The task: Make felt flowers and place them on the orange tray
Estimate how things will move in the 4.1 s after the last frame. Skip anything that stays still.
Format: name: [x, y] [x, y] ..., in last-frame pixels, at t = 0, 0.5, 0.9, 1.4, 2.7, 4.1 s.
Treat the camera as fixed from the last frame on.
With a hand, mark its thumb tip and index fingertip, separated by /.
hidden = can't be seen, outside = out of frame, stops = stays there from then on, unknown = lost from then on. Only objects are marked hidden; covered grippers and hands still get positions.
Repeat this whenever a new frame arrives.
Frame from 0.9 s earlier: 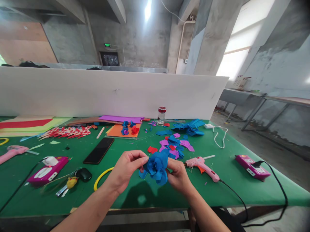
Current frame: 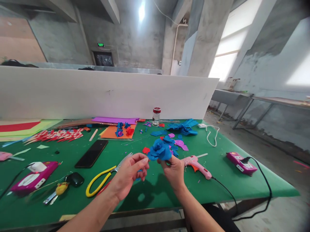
blue felt flower: [159, 151] [155, 155] [159, 152] [163, 148] [158, 151] [162, 156]
left hand: [148, 158]/[147, 162] [148, 160]/[144, 162] [145, 157]/[146, 160] [149, 160]/[150, 160] [155, 170]/[158, 173] [159, 177]/[156, 181]
right hand: [161, 159]/[159, 162] [159, 162]/[156, 166] [161, 160]/[158, 163] [157, 156]/[156, 158] [156, 158]/[157, 163] [159, 167]/[160, 166]

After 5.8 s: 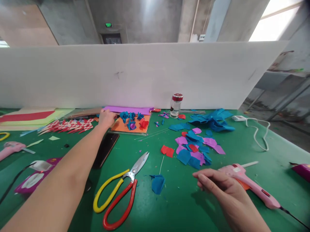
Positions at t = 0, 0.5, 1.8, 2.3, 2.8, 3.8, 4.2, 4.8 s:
right hand: [199, 178]/[194, 176] [192, 182]/[188, 183] [218, 200]/[188, 190] unknown

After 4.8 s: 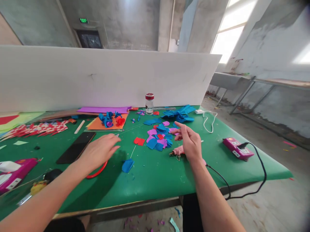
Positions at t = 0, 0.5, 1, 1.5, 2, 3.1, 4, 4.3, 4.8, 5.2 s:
scissors with yellow and red handles: [99, 169] [103, 152] stops
large purple felt petal: [162, 142] [162, 142] [162, 142] [158, 142] [146, 166] stops
left hand: [120, 149]/[122, 147] [147, 145]/[148, 148] [159, 143]/[158, 146] [151, 139]/[154, 142] [138, 157]/[143, 157] [138, 158]/[135, 161] [135, 152]/[138, 156] [131, 150]/[130, 155] [133, 152]/[132, 156] [132, 152]/[134, 155]
right hand: [183, 126]/[175, 124] [179, 127]/[172, 129] [181, 126]/[173, 129] [182, 127]/[173, 130] [162, 146]/[159, 150] [153, 150]/[154, 159] [142, 156]/[142, 161] [140, 152]/[140, 153] [139, 152]/[137, 152] [139, 155]/[143, 155]

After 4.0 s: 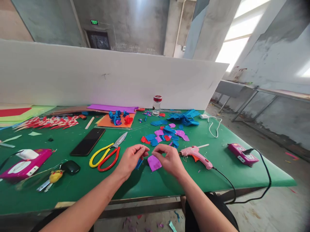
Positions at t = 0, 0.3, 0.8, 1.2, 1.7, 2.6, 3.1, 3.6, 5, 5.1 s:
left hand: [147, 149]/[149, 153] [145, 146]/[144, 151] [146, 148]/[145, 152] [146, 148]/[147, 151] [152, 153]/[151, 154] [149, 154]/[150, 156] [146, 152]/[147, 153] [130, 166]/[127, 176] outside [136, 216]/outside
right hand: [154, 153]/[153, 158] [154, 148]/[153, 149] [153, 148]/[150, 148] [153, 150]/[156, 151] [149, 151]/[155, 157] [149, 152]/[154, 159] [149, 155]/[154, 158] [173, 142]/[170, 143] [189, 166]/[182, 160] [182, 166]/[177, 163]

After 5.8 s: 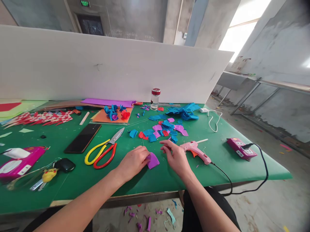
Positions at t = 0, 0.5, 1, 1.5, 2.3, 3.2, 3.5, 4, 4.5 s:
large purple felt petal: [153, 160] [153, 160] [151, 157] [150, 156] [147, 158] [163, 137] stops
small purple felt petal: [170, 120] [170, 120] [170, 120] [170, 120] [170, 120] [170, 120] [170, 120] [164, 128] [155, 141]
left hand: [149, 157]/[149, 162] [147, 157]/[149, 162] [144, 154]/[146, 159] [140, 152]/[142, 156] [139, 150]/[141, 154] [136, 153]/[137, 159] [138, 154]/[139, 159] [138, 154]/[139, 160] [130, 143]/[133, 146]
right hand: [164, 147]/[160, 147] [157, 167]/[159, 164] [155, 150]/[154, 152] [153, 154]/[156, 156] [151, 157]/[149, 157] [168, 111]/[169, 109] [169, 117]/[170, 114] unknown

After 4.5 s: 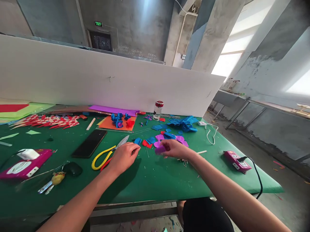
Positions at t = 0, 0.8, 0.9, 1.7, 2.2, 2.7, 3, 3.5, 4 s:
pink hot glue gun: [193, 158] [193, 158] [193, 158] [193, 158] [194, 157] [199, 142] [193, 134] [175, 140] [170, 141]
small purple felt petal: [160, 149] [154, 158] [155, 158] [155, 158] [157, 160] [157, 160] [155, 156] stops
left hand: [138, 149]/[141, 152] [142, 155]/[142, 161] [142, 154]/[142, 160] [149, 153]/[150, 154] [153, 157]/[151, 159] [152, 157]/[154, 161] [151, 153]/[152, 156] [152, 151]/[153, 154] [154, 150]/[154, 151]
right hand: [164, 154]/[160, 151] [158, 162]/[153, 162] [163, 155]/[158, 154] [204, 151]/[204, 154] [196, 160]/[200, 165] [201, 149]/[203, 148] [189, 141]/[189, 139] [168, 148]/[171, 148] [162, 152]/[165, 149]

